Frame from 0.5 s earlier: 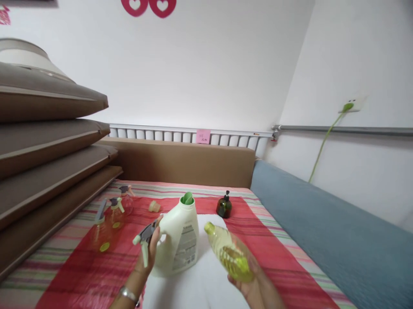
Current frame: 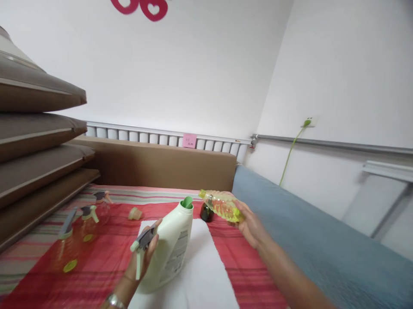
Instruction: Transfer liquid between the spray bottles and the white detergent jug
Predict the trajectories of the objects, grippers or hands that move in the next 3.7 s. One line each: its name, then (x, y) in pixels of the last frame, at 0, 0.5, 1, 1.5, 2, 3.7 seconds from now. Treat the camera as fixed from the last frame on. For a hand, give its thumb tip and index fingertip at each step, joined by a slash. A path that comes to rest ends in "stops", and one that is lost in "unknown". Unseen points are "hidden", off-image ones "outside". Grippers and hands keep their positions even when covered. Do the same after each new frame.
yellow translucent spray bottle body: (221, 206) (229, 203) (228, 202) (226, 197) (226, 194) (201, 197)
white detergent jug: (170, 244) (181, 240) (183, 240) (182, 238) (183, 239) (154, 256)
right hand: (234, 201)/(230, 199) (240, 196)/(238, 197) (233, 192)/(236, 195) (229, 190)/(235, 188) (225, 189)/(232, 184) (207, 188)/(209, 185)

